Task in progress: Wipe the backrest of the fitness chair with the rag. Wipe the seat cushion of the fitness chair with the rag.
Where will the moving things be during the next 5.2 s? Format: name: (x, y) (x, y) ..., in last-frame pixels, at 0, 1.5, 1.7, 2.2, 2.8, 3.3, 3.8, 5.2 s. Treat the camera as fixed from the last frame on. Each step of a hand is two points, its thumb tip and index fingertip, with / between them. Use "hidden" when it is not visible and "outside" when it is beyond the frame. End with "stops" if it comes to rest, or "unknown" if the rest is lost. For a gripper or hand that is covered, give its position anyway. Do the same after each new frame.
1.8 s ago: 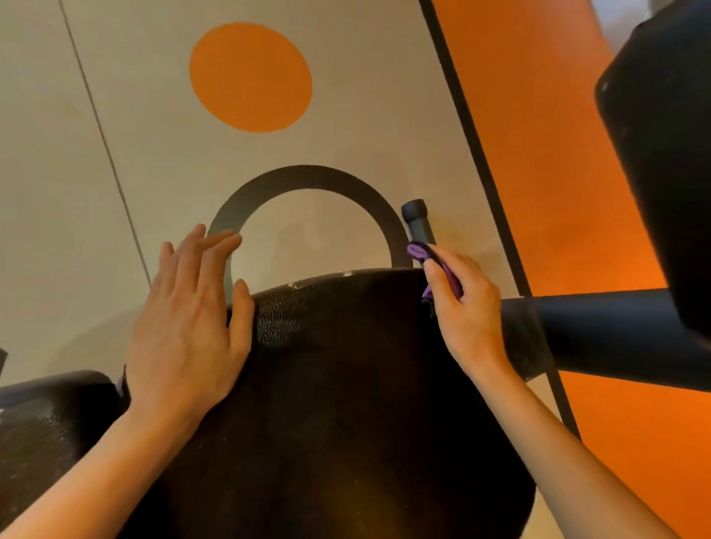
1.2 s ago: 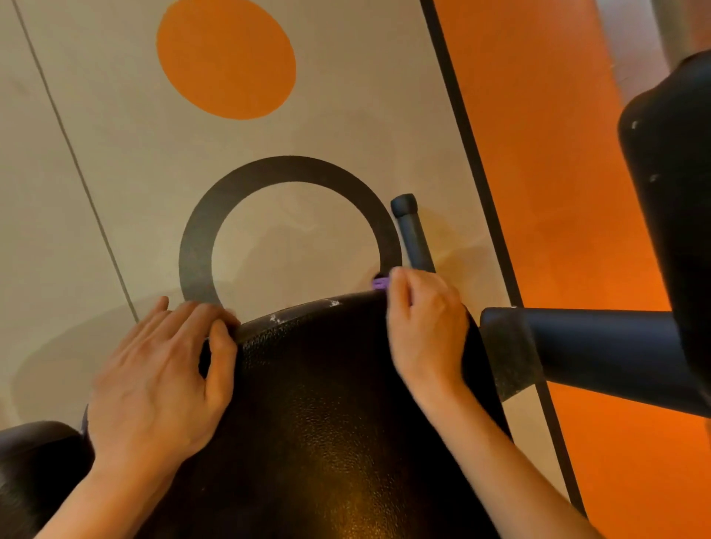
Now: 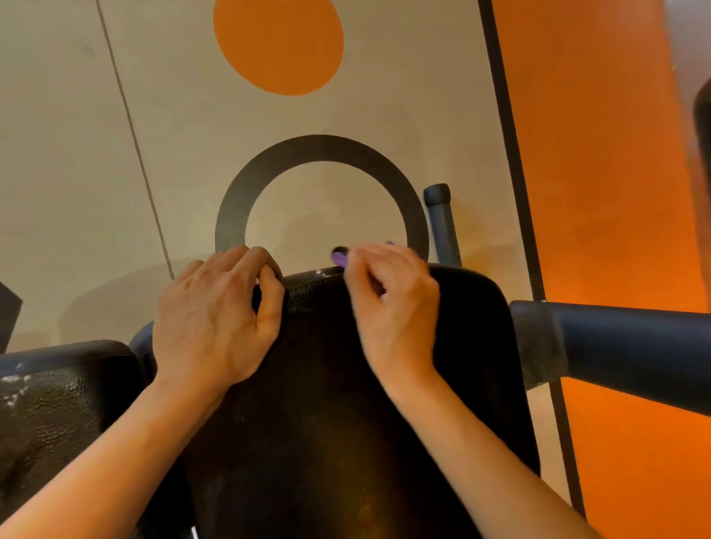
purple rag with black trim: (344, 259) (365, 286) (211, 298) (207, 320) (269, 285) (168, 342) (212, 484) (104, 510)
left hand: (269, 266)/(272, 283) (175, 316)/(200, 321) (181, 313)/(197, 320) (132, 333)/(156, 320) (42, 358)/(65, 350) (34, 357)/(58, 349) (33, 361)/(60, 346) outside
right hand: (351, 253)/(340, 267) (370, 243)/(367, 293) (218, 276)/(237, 314) (196, 301)/(222, 323) (265, 263)/(261, 302) (166, 408)/(143, 372) outside/(182, 512) (89, 538)/(125, 472)

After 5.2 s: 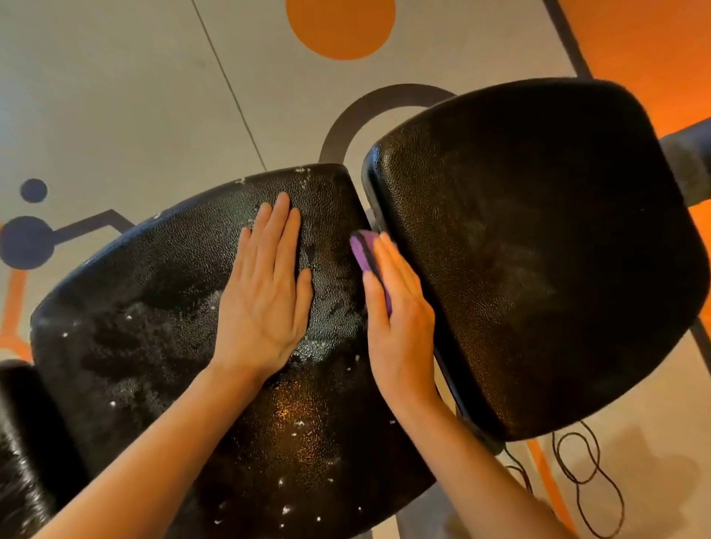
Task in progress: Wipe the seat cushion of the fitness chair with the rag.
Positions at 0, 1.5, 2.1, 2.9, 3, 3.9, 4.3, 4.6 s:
purple rag with black trim: (370, 262) (446, 407) (436, 441) (417, 424) (373, 486) (406, 384) (397, 354) (353, 369)
left hand: (307, 263)/(289, 206) (305, 330)/(286, 272) (300, 337)/(285, 286) (302, 342)/(283, 287) (302, 342)/(282, 286) (249, 315)/(240, 252) stops
right hand: (368, 276)/(376, 239) (444, 426)/(444, 383) (430, 432)/(434, 410) (410, 433)/(431, 410) (345, 487)/(366, 455) (394, 381)/(394, 367) (384, 365)/(416, 335) (320, 375)/(353, 336)

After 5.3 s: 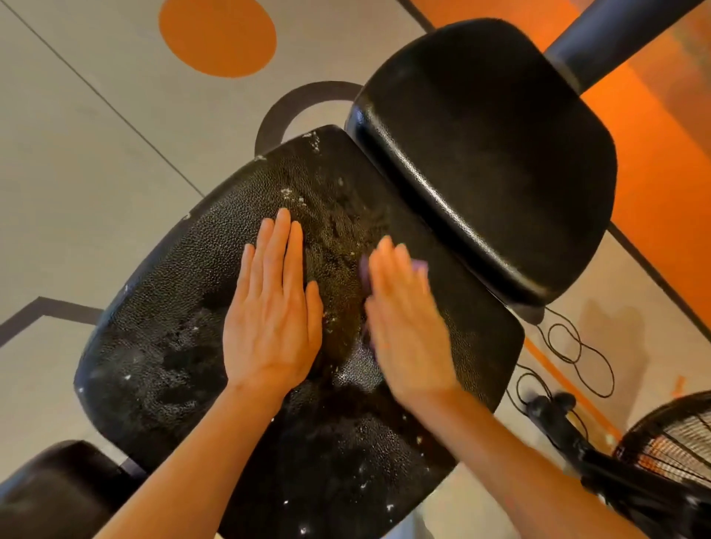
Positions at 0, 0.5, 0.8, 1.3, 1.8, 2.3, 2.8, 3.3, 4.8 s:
purple rag with black trim: (389, 278) (397, 207) (373, 214) (311, 198) (258, 197) (320, 148) (317, 157) (318, 310) (260, 254)
left hand: (310, 277)/(287, 219) (302, 275)/(289, 221) (218, 272)/(198, 214) (215, 281)/(188, 222) (214, 280)/(186, 223) (216, 278)/(185, 220) (194, 296)/(155, 239) (187, 351)/(133, 300) (181, 353)/(127, 302)
right hand: (370, 304)/(373, 256) (375, 221)/(398, 181) (361, 224)/(371, 181) (291, 211)/(303, 163) (244, 231)/(224, 186) (312, 154)/(307, 107) (294, 173)/(300, 126) (318, 348)/(288, 305) (256, 289)/(224, 242)

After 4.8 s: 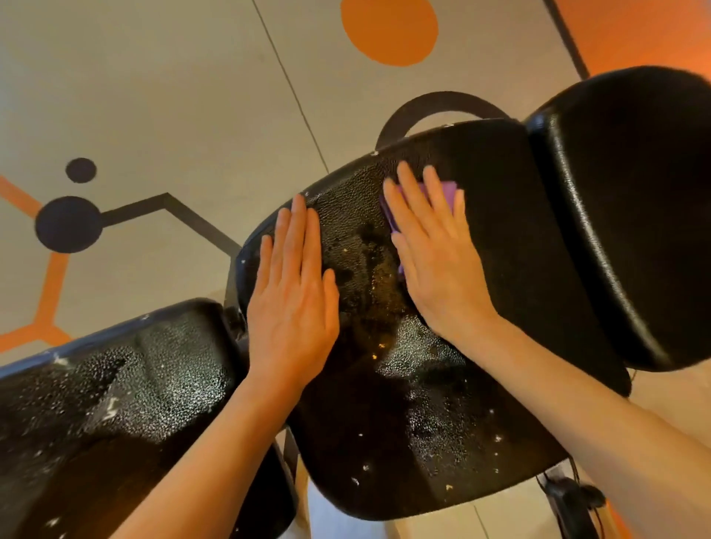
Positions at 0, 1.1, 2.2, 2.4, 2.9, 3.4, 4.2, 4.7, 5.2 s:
purple rag with black trim: (420, 209) (387, 199) (316, 366) (280, 254) (280, 276) (310, 334) (398, 310) (312, 408) (377, 399)
left hand: (327, 265)/(308, 204) (292, 321)/(264, 257) (219, 376)/(192, 311) (218, 375)/(192, 313) (220, 376)/(193, 315) stops
right hand: (400, 239)/(395, 187) (353, 212)/(361, 159) (303, 395)/(274, 352) (253, 285)/(247, 234) (257, 308)/(249, 259) (282, 366)/(280, 316) (366, 322)/(399, 275) (285, 447)/(277, 396) (366, 423)/(363, 370)

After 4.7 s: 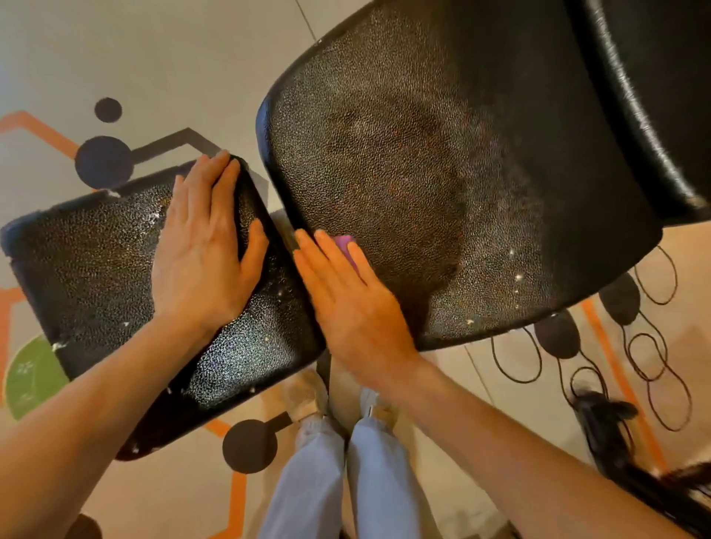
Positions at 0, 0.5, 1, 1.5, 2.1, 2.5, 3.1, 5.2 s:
purple rag with black trim: (338, 255) (399, 246) (531, 205) (556, 235) (446, 274) (530, 251) (413, 296) hidden
left hand: (256, 218)/(227, 162) (255, 218)/(225, 163) (259, 218)/(231, 161) (305, 313)/(287, 253) (308, 318)/(288, 263) (304, 317)/(291, 264) (320, 331)/(338, 282) (435, 321)/(484, 313)
right hand: (316, 289)/(305, 242) (390, 269)/(384, 219) (511, 213)/(529, 169) (536, 240)/(566, 193) (410, 295)/(420, 247) (490, 253)/(536, 218) (373, 307)/(386, 269) unknown

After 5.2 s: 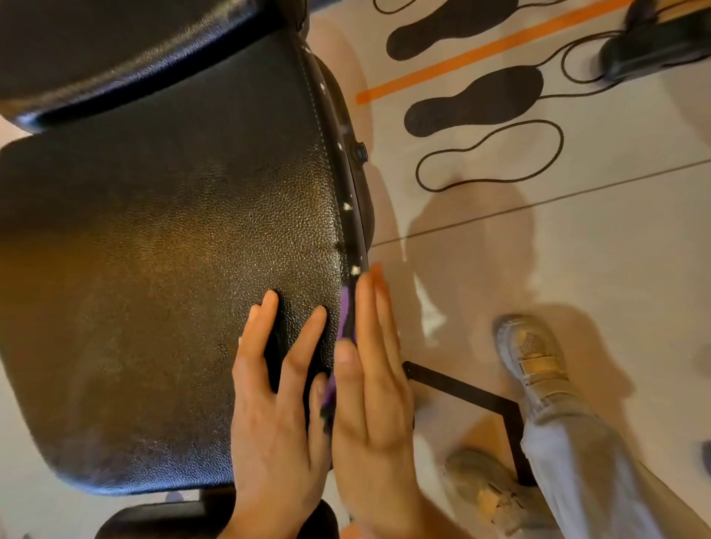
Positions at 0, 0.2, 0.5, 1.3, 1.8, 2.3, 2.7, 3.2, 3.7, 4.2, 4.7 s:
purple rag with black trim: hidden (357, 255) (348, 202) (332, 115) (314, 104) (296, 72) (304, 55) outside (73, 12) outside outside
left hand: (321, 372)/(319, 308) (320, 370)/(321, 307) (319, 368)/(319, 308) (280, 265)/(266, 206) (263, 162)/(260, 114) (264, 165)/(260, 109) (262, 166)/(259, 105) (268, 173)/(263, 120) (87, 275)/(98, 241) outside/(4, 310) outside

